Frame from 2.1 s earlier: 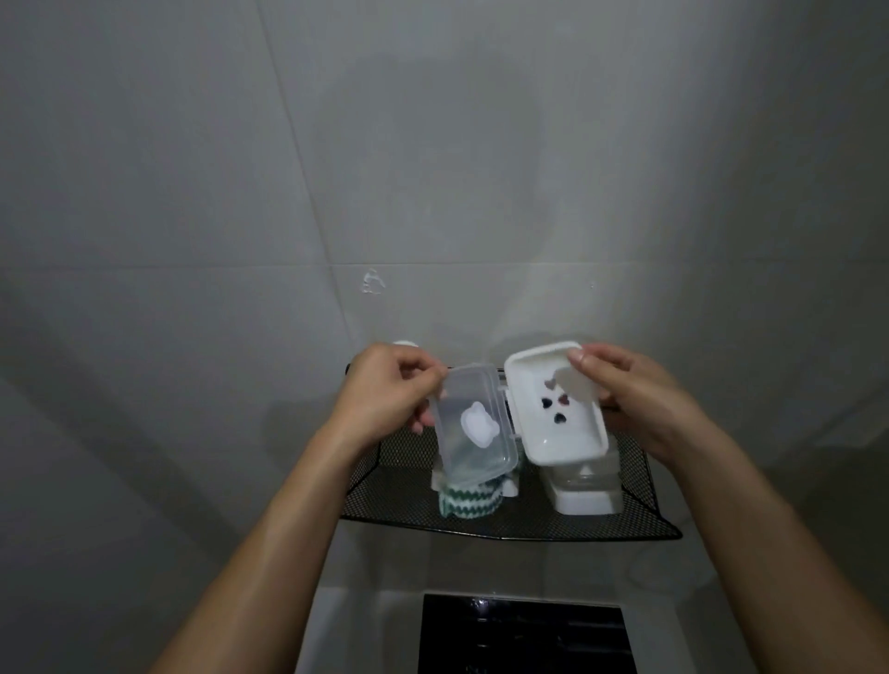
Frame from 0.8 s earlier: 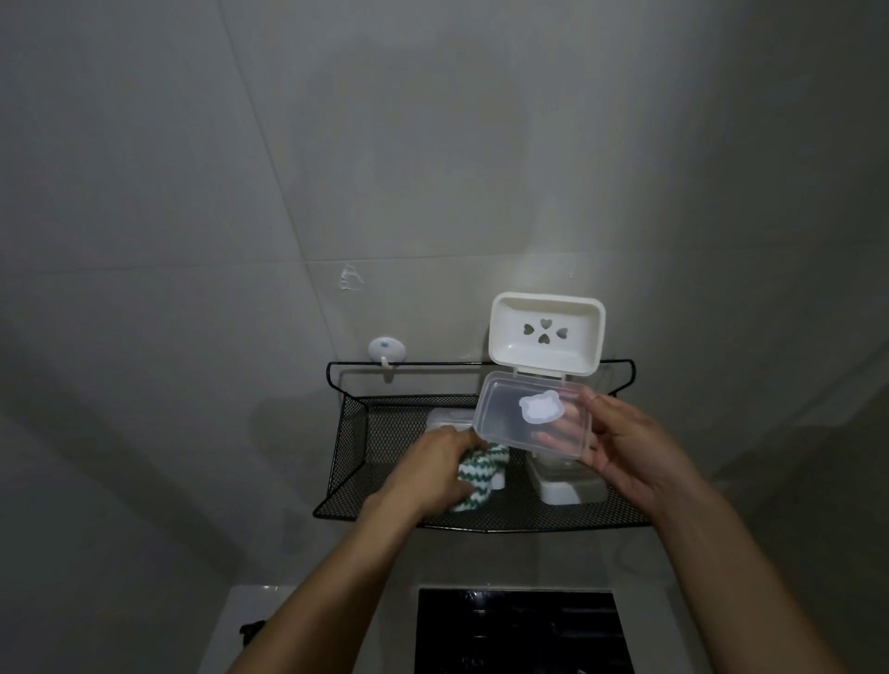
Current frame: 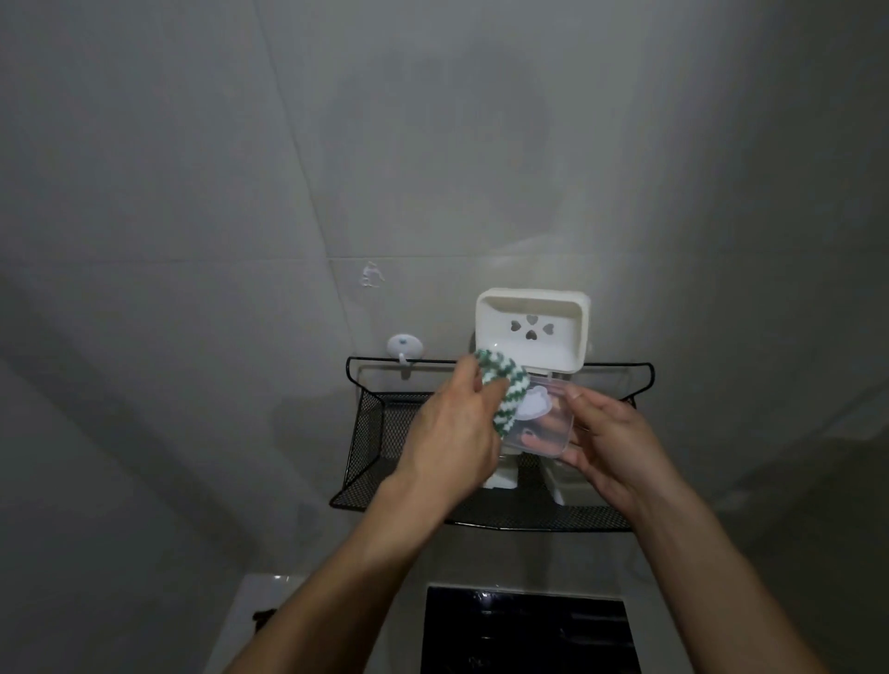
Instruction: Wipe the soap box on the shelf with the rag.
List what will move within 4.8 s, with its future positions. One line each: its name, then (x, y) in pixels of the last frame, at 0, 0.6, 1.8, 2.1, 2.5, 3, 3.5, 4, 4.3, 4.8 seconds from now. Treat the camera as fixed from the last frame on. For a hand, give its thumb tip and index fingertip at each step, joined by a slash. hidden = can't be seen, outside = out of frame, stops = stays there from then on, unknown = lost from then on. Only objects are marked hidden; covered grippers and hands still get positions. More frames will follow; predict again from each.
white soap box with clear lid: (531, 354) (520, 349) (530, 356) (534, 349) (543, 350) (504, 341) (523, 347) (533, 353) (557, 351) (573, 347)
green and white zigzag rag: (501, 386) (528, 396) (539, 424) (531, 406) (522, 401) (539, 410) (496, 386) (492, 434) (461, 436) (486, 472)
left hand: (494, 412)/(507, 374) (534, 416)/(556, 387) (514, 453)/(548, 434) (546, 437)/(554, 420) (521, 431)/(534, 424) (536, 416)/(533, 406) (487, 392)/(496, 375) (483, 425)/(474, 434) (447, 427)/(474, 412) (474, 462)/(476, 440)
right hand: (561, 393)/(538, 391) (552, 389)/(527, 389) (570, 395)/(545, 395) (570, 388)/(546, 388) (579, 392)/(552, 391) (544, 384)/(524, 390) (566, 386)/(545, 384) (569, 394)/(554, 390) (590, 392)/(571, 387) (590, 393)/(574, 385)

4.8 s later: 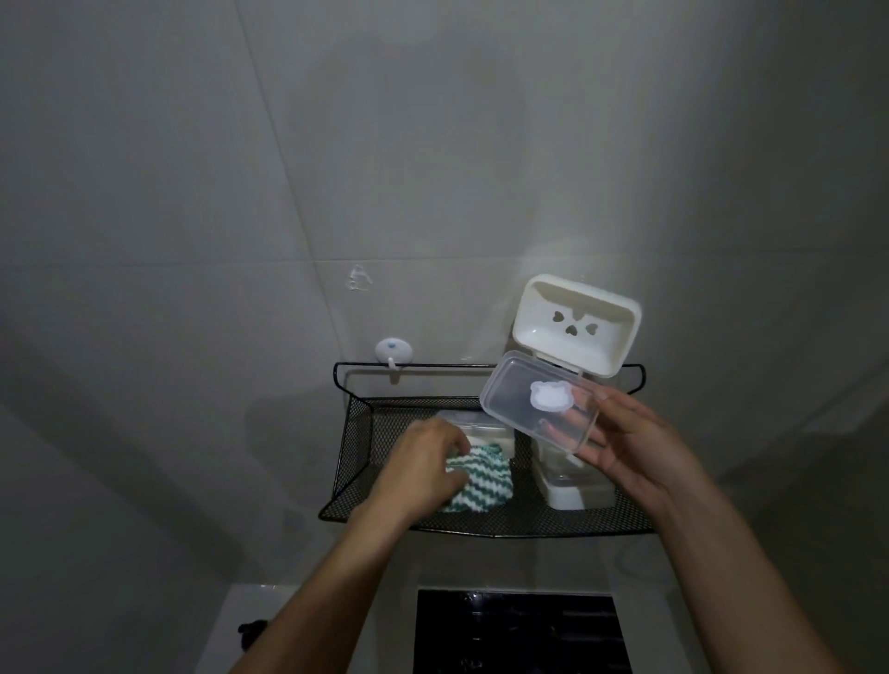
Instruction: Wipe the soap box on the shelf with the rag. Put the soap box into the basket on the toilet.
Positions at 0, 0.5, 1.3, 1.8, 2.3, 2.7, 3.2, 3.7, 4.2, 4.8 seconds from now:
white soap box with clear lid: (564, 350) (528, 363) (456, 397) (383, 396) (303, 439) (221, 632) hidden hidden hidden hidden
left hand: (465, 468)/(467, 446) (473, 425)/(463, 410) (376, 392)/(359, 347) (332, 451)/(321, 356) (252, 515)/(214, 428) outside unknown
right hand: (582, 397)/(565, 388) (523, 415)/(515, 394) (506, 419)/(506, 386) (440, 427)/(430, 354) (376, 440)/(336, 375) (316, 584)/(241, 518) outside unknown

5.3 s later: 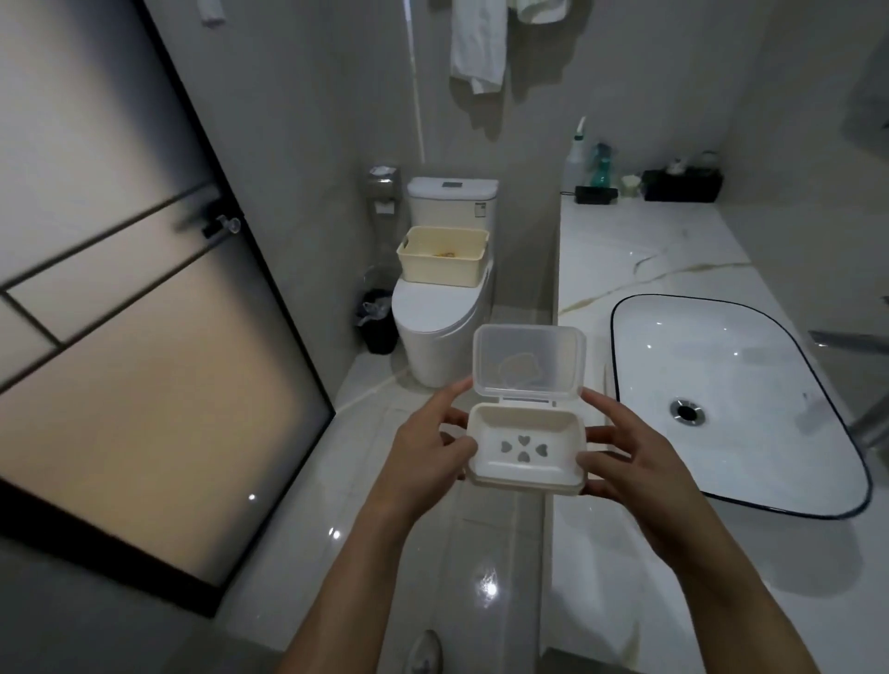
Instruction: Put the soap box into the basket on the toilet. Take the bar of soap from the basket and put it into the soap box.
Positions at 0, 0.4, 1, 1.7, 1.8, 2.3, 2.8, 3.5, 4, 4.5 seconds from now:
white soap box with clear lid: (526, 427) (475, 331) (425, 265) (428, 220) (430, 221) (432, 227) (440, 270) (446, 295) stops
left hand: (469, 447)/(482, 377) (427, 339)/(445, 291) (390, 276)/(399, 238) (403, 222)/(407, 202) (407, 222)/(410, 202) (411, 228)/(417, 210) (423, 268)/(426, 253) (430, 290)/(432, 278) (430, 285)/(429, 274) (431, 238)/(429, 233)
right hand: (578, 457)/(578, 390) (509, 354)/(513, 303) (449, 280)/(450, 242) (447, 225)/(449, 204) (449, 228)/(450, 207) (444, 230)/(450, 215) (448, 265)/(455, 258) (458, 293)/(462, 284) (456, 289)/(463, 283) (455, 237)/(455, 232)

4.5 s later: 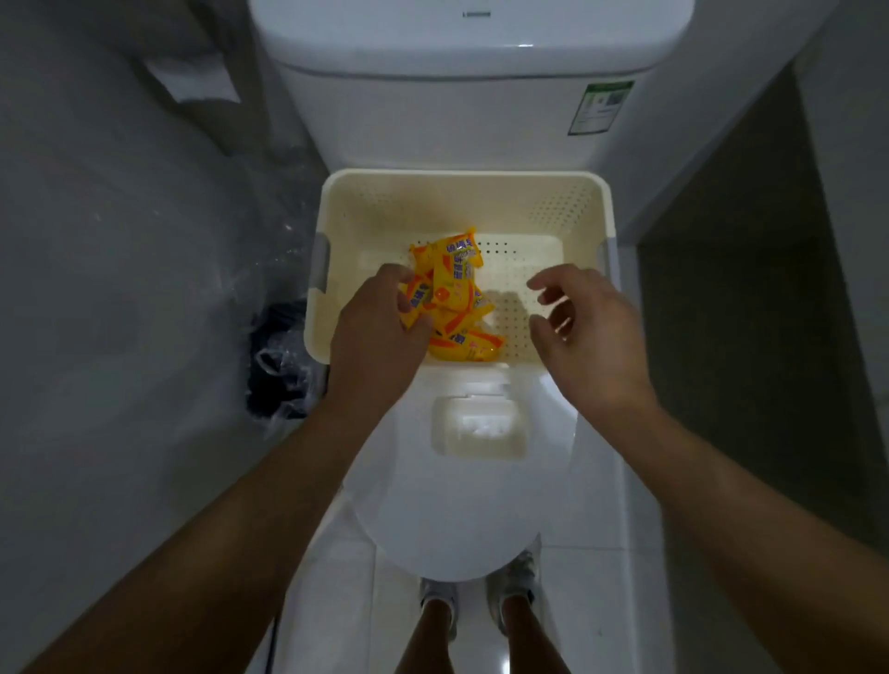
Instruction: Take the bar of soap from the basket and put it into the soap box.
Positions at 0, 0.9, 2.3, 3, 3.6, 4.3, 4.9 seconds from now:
white soap box with clear lid: (481, 418) (481, 418) (481, 418) (481, 418) (492, 419) (494, 430) (658, 311)
soap bar in yellow wrapper: (453, 279) (456, 281) (491, 424) (490, 428) (492, 432) (494, 434) (681, 318)
left hand: (428, 311)/(414, 278) (453, 289)/(439, 276) (470, 420)/(459, 406) (458, 418)/(448, 415) (443, 417)/(453, 385) (461, 446)/(453, 422) (584, 328)/(561, 234)
right hand: (540, 322)/(533, 289) (482, 304)/(479, 283) (514, 434)/(523, 434) (522, 430)/(523, 422) (554, 435)/(543, 391) (535, 466)/(525, 434) (764, 390)/(798, 317)

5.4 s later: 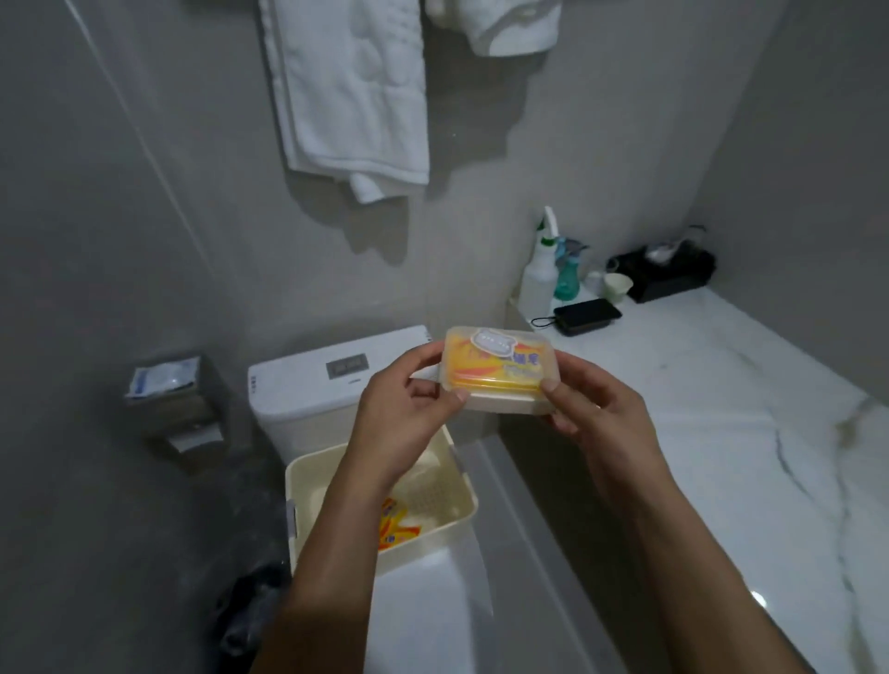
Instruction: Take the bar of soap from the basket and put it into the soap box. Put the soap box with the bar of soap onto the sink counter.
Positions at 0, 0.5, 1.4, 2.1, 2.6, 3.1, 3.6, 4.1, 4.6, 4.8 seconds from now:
white soap box with clear lid: (499, 370) (718, 351) outside outside outside outside outside outside stops
soap bar in yellow wrapper: (499, 367) (689, 349) outside outside outside outside stops
left hand: (465, 392)/(452, 345) (637, 371)/(630, 314) outside outside outside outside outside outside outside outside
right hand: (545, 383)/(545, 355) (728, 390)/(744, 348) outside outside outside outside outside outside outside outside

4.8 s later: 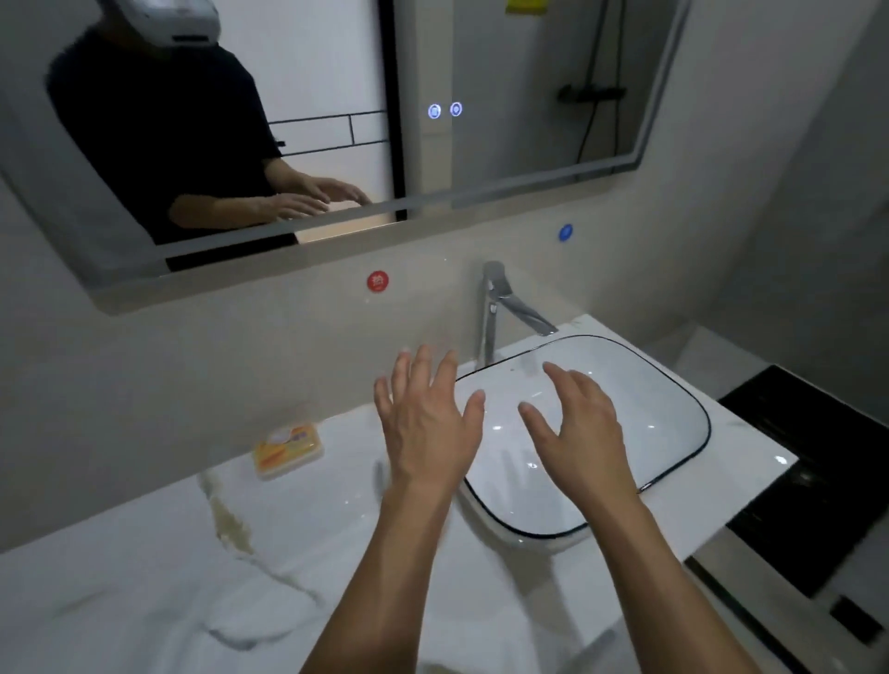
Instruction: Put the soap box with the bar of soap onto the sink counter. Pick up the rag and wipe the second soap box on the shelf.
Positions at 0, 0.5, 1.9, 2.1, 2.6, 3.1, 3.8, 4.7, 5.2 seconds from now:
left hand: (476, 384)/(450, 346) (854, 468)/(812, 409) outside outside outside outside outside outside outside
right hand: (527, 401)/(549, 362) outside outside outside outside outside outside outside outside

